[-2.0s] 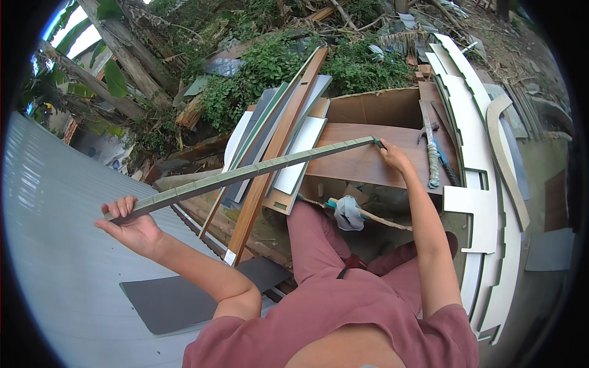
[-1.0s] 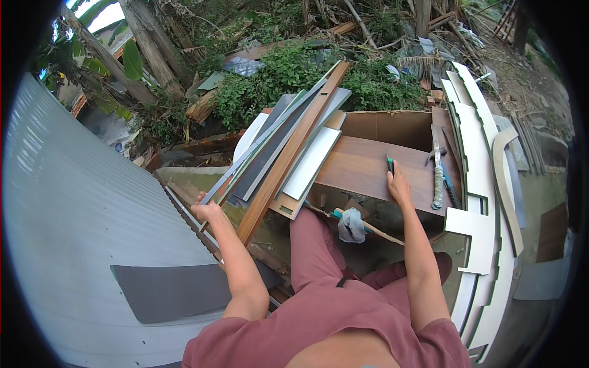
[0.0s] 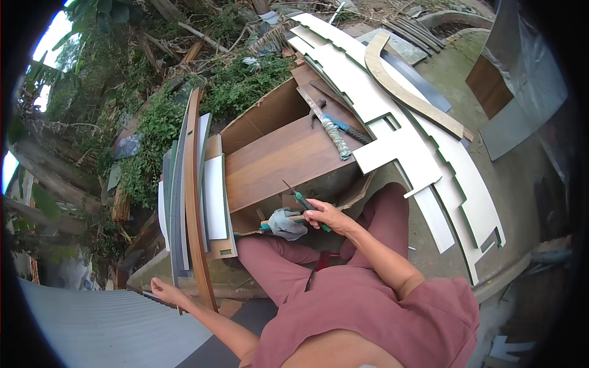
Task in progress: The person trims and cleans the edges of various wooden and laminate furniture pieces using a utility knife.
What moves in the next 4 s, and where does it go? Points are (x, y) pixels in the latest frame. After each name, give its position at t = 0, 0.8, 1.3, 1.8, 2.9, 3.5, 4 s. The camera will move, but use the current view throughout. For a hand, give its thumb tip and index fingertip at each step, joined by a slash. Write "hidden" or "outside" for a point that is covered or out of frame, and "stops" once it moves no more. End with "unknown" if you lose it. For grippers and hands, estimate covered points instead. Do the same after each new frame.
green and black utility knife: (306, 204) (332, 239) (345, 256) (346, 232) (332, 119) (260, 170) (133, 66)
cream notched panel with green edges: (373, 106) (373, 106) (362, 106) (334, 107) (327, 114) (222, 110) (182, 94)
left hand: (153, 278)/(153, 278) (419, 207)/(415, 190) (388, 201)/(382, 201) (317, 213)/(312, 209) (281, 285)/(270, 272) unknown
right hand: (307, 212)/(300, 202) (329, 245)/(325, 246) (327, 248)/(327, 252) (340, 238)/(337, 237) (319, 131)/(312, 136) (224, 137)/(231, 156) (108, 72)/(135, 43)

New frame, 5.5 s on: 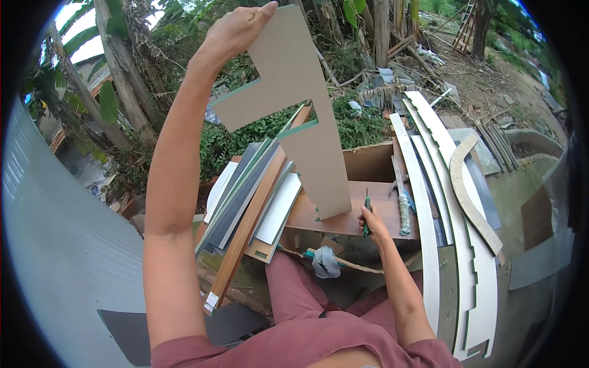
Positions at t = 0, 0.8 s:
green and black utility knife: (366, 211) (255, 55)
cream notched panel with green edges: (311, 97) (292, 93)
right hand: (363, 205)/(362, 208) (275, 66)/(264, 35)

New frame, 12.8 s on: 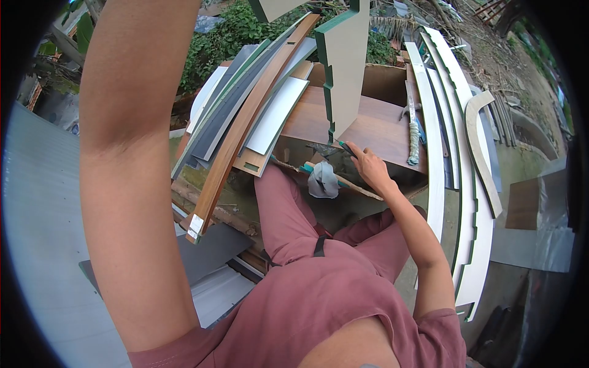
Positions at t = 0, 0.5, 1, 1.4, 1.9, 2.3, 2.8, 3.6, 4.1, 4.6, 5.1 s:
green and black utility knife: hidden hidden (343, 151) (313, 137) (301, 67) (290, 54) (384, 161) (470, 257) (484, 273) (476, 223) (406, 179)
cream notched panel with green edges: hidden hidden (274, 44) (219, 121) (240, 108) (242, 104) (234, 97) stops
long whitewashed wood plank: (434, 152) (434, 152) (434, 152) (434, 152) (434, 152) (434, 152) (434, 152) (434, 152) (473, 194) (392, 98) (370, 99)

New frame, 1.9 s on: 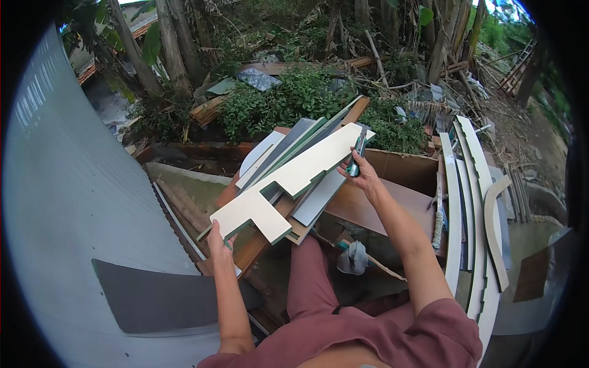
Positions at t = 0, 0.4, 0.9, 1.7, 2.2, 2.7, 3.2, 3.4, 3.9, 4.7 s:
green and black utility knife: (357, 155) (349, 141) (413, 246) (476, 325) (487, 337) (481, 285) (442, 258) (440, 233) (426, 193) (339, 235)
cream notched panel with green edges: (290, 177) (292, 173) (283, 164) (293, 168) stops
long whitewashed wood plank: (455, 207) (455, 207) (455, 207) (455, 207) (460, 265) (413, 190) (400, 192) (392, 185) (345, 171) (209, 168)
left hand: (213, 219)/(220, 217) (233, 219)/(237, 218) (230, 216)/(233, 218) (430, 334)/(452, 328) (463, 327)/(469, 326) (461, 255)/(459, 194) (439, 239)/(431, 193) (419, 242)/(414, 190) (299, 229)/(326, 153) unknown
right hand: (353, 150)/(350, 147) (345, 142)/(343, 140) (411, 249)/(404, 242) (473, 326)/(472, 322) (485, 334)/(484, 330) (466, 297)/(494, 271) (446, 281)/(460, 250) (445, 258)/(453, 226) (427, 213)/(432, 186) (353, 269)/(364, 222)

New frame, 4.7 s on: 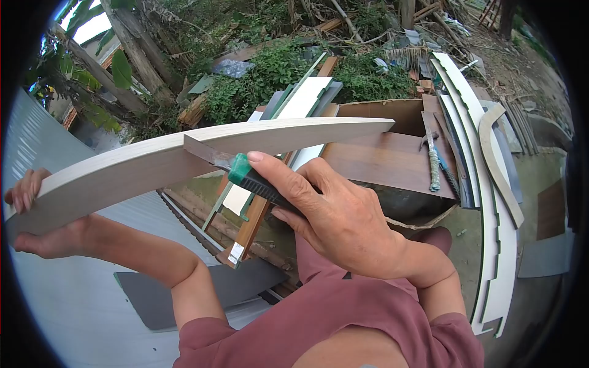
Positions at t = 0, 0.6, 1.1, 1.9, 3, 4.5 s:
green and black utility knife: (250, 177) (359, 138) (380, 142) (362, 15) outside (382, 169)
long whitewashed wood plank: (179, 158) (200, 134) (185, 112) (166, 4) outside (171, 162)
right hand: (289, 211)/(260, 157) (366, 155)/(363, 131) (382, 149)/(381, 139) (369, 23)/(366, 5) outside (374, 169)/(372, 163)

